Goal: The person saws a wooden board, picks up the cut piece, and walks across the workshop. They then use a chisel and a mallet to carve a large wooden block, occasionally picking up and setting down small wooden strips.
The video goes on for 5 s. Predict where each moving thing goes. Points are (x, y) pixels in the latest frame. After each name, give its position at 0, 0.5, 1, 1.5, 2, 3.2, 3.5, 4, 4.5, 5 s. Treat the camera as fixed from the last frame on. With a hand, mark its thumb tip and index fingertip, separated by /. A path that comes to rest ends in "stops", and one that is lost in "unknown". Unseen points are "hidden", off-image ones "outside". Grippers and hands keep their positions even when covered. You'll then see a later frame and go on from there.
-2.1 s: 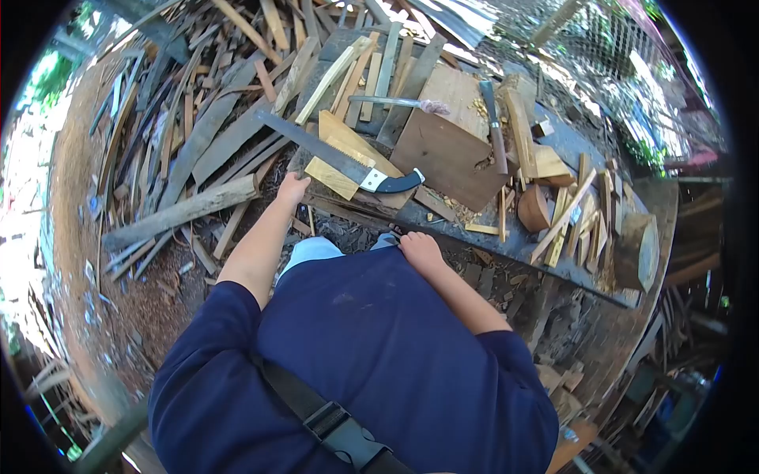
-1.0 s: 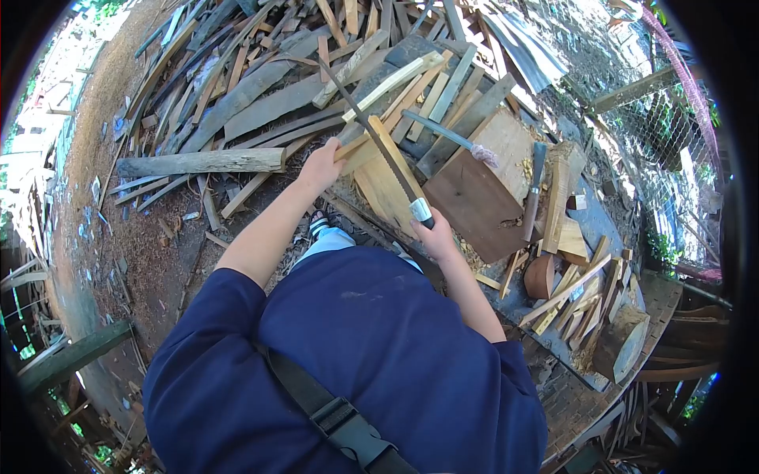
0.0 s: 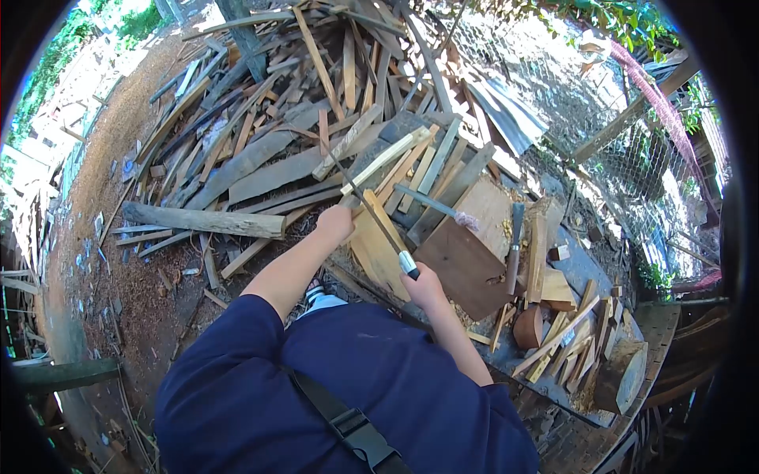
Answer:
hand saw with black handle: (377, 220) (391, 216) (386, 226) (394, 236) (391, 242) (395, 224) (498, 225) (499, 219) (496, 226) (496, 226)
small square yellow board: (353, 216) (364, 204) (360, 213) (362, 220) (358, 221) (353, 226) (365, 227) (367, 227) (366, 225) (361, 221)
metal file with cloth-wrapped handle: (438, 206) (438, 206) (438, 206) (438, 206) (438, 206) (438, 206) (438, 206) (438, 206) (420, 220) (382, 230)
left hand: (349, 224)/(346, 222) (357, 207)/(350, 200) (352, 223)/(349, 217) (350, 226)/(349, 222) (348, 224)/(347, 223) (344, 226)/(339, 221) (358, 236)/(352, 231) (364, 233)/(357, 230) (355, 230)/(354, 226) (355, 231)/(350, 229)
right hand: (402, 275)/(408, 269) (411, 273)/(418, 266) (406, 285)/(413, 275) (412, 296)/(419, 285) (414, 299)/(419, 291) (420, 297)/(424, 286) (474, 275)/(489, 273) (478, 248)/(499, 238) (443, 242)/(441, 247) (409, 271)/(413, 274)

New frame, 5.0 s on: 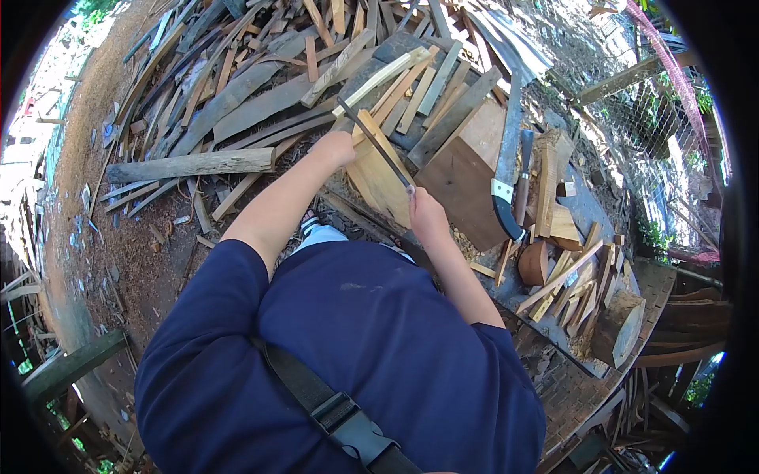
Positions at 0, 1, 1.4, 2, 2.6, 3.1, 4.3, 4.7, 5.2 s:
small square yellow board: (357, 142) (358, 141) (359, 141) (359, 142) (362, 147) (362, 145) (378, 150) (419, 180) (504, 216)
metal file with cloth-wrapped handle: (381, 150) (387, 163) (388, 163) (369, 140) (375, 145) (366, 129) (406, 127) stops
right hand: (412, 195)/(417, 199) (414, 210)/(418, 209) (414, 210)/(418, 208) (393, 181)/(399, 188) (396, 183)/(402, 190) (391, 170)/(395, 175) (439, 143)/(427, 141) (453, 187)/(451, 170) (526, 240)/(526, 223)

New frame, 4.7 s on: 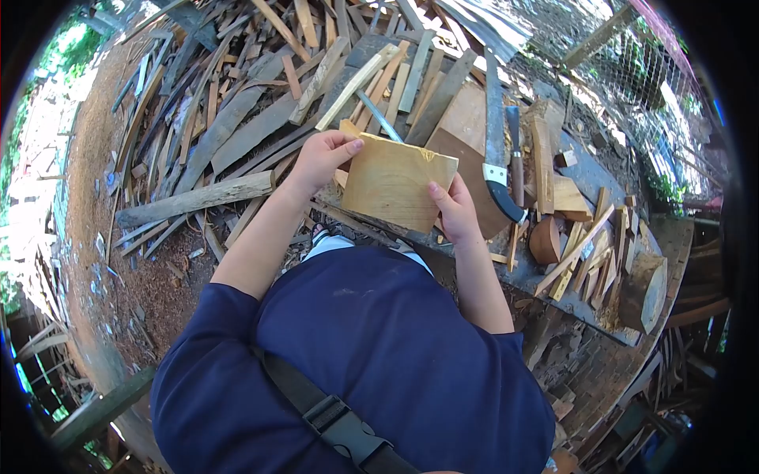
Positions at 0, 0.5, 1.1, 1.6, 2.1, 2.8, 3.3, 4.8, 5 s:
hand saw with black handle: (495, 136) (495, 136) (494, 137) (472, 135) (387, 168) (383, 176) (385, 181) (340, 182) (337, 185)
small square yellow board: (397, 182) (494, 201) (383, 140) (344, 160) (340, 164) (341, 157) (341, 156) (316, 166) (319, 171)
left hand: (361, 142)/(363, 147) (393, 116)/(405, 134) (377, 163)/(362, 140) (334, 177)/(329, 163) (334, 168)/(331, 157) (335, 171)/(335, 170) (336, 171)/(334, 166) (307, 180)/(305, 182) (310, 186)/(308, 187)
right hand: (432, 182)/(430, 165) (521, 223)/(520, 204) (491, 186)/(505, 163) (469, 195)/(474, 173) (426, 229)/(424, 219) (432, 241)/(430, 227) (425, 231)/(423, 214) (381, 226)/(384, 215) (380, 230)/(386, 221)

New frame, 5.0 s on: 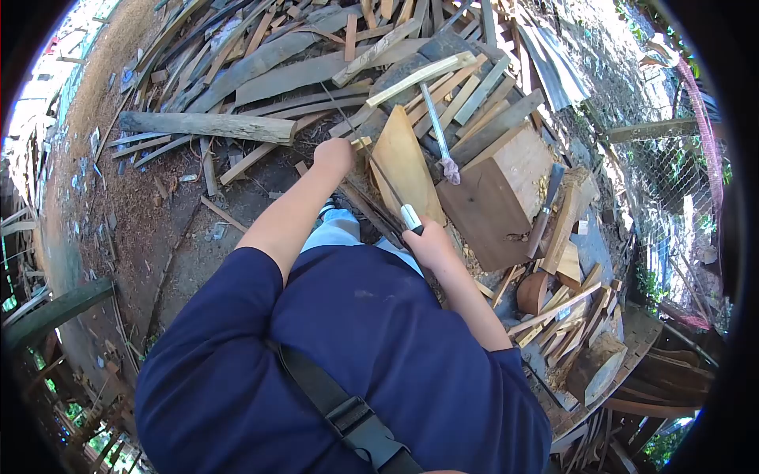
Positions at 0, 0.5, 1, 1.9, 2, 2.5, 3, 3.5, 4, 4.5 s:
hand saw with black handle: (377, 168) (380, 164) (377, 148) (381, 159) (384, 160) (385, 161) (384, 157) (384, 162) (389, 164) (390, 167)
small square yellow board: (359, 145) (360, 138) (354, 129) (357, 132) (359, 131) (362, 133) (358, 130) (364, 139) (356, 144) (358, 146)
left hand: (345, 156)/(341, 156) (344, 144)/(344, 144) (340, 134)/(338, 135) (345, 141)/(341, 140) (345, 141)/(344, 140) (348, 137)/(346, 139) (347, 141)/(346, 141) (355, 149)/(353, 148) (361, 164)/(357, 162) (362, 166)/(359, 161)
right hand: (409, 233)/(414, 224) (408, 226)/(413, 215) (407, 213)/(401, 209) (409, 224)/(413, 208) (411, 226)/(413, 210) (411, 219)/(413, 207) (411, 214)/(415, 207) (398, 215)/(401, 202) (420, 234)/(421, 219) (418, 233)/(422, 224)

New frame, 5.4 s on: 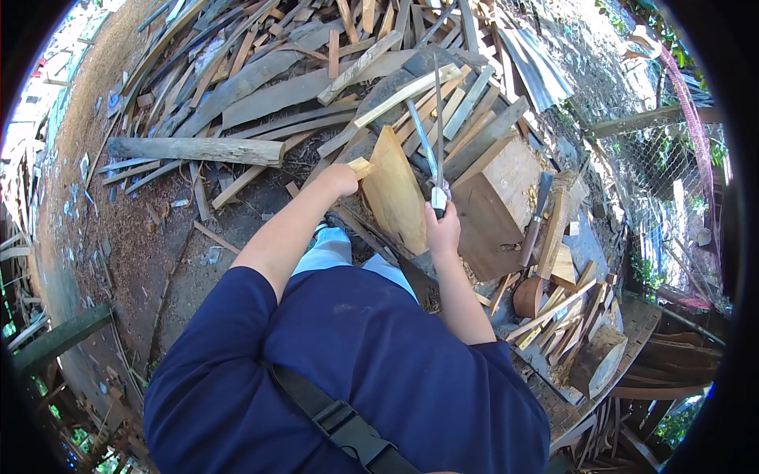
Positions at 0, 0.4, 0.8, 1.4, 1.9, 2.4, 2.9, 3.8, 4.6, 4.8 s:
hand saw with black handle: (440, 145) (459, 104) stops
small square yellow board: (358, 168) (358, 171) (355, 172) (358, 159) (391, 166) (397, 177) (402, 180) (405, 164) stops
metal file with cloth-wrapped handle: (425, 140) (425, 140) (425, 140) (431, 181) (401, 174) (397, 174) (406, 167) (413, 177) (402, 179) (399, 155)
left hand: (348, 187)/(344, 187) (348, 187)/(344, 188) (344, 183)/(342, 184) (343, 173)/(344, 171) (381, 173)/(381, 171) (386, 183)/(384, 182) (388, 185)/(385, 185) (384, 175)/(383, 174) (388, 173)/(383, 174) (389, 169)/(382, 170)
right hand: (427, 206)/(442, 200) (445, 128)/(471, 122) (430, 158)/(449, 144) (432, 219)/(438, 221) (432, 218)/(433, 224) (428, 222)/(428, 223) (427, 211)/(428, 216) (426, 210)/(427, 217) (422, 216)/(425, 223) (415, 195)/(425, 199)

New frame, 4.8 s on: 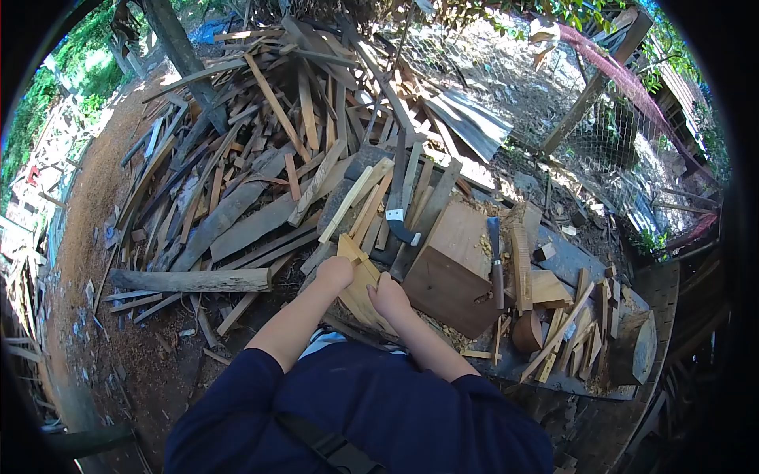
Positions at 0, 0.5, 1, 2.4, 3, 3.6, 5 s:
small square yellow board: (358, 261) (359, 263) (362, 264) (355, 271) (385, 290) (433, 310) (463, 287)
metal file with cloth-wrapped handle: (362, 255) (359, 255) (364, 265) (389, 258) (420, 327) hidden (421, 313)
left hand: (347, 270)/(343, 272) (347, 272)/(344, 274) (348, 276)/(347, 276) (356, 285)/(352, 282) (357, 262)/(363, 253) (393, 281)/(392, 281) (417, 276)/(416, 246)
right hand: (372, 285)/(383, 285) (375, 290)/(382, 292) (378, 291)/(387, 301) (410, 308)/(413, 310) (424, 305)/(428, 299) (467, 321)/(464, 296) (463, 328)/(460, 321)

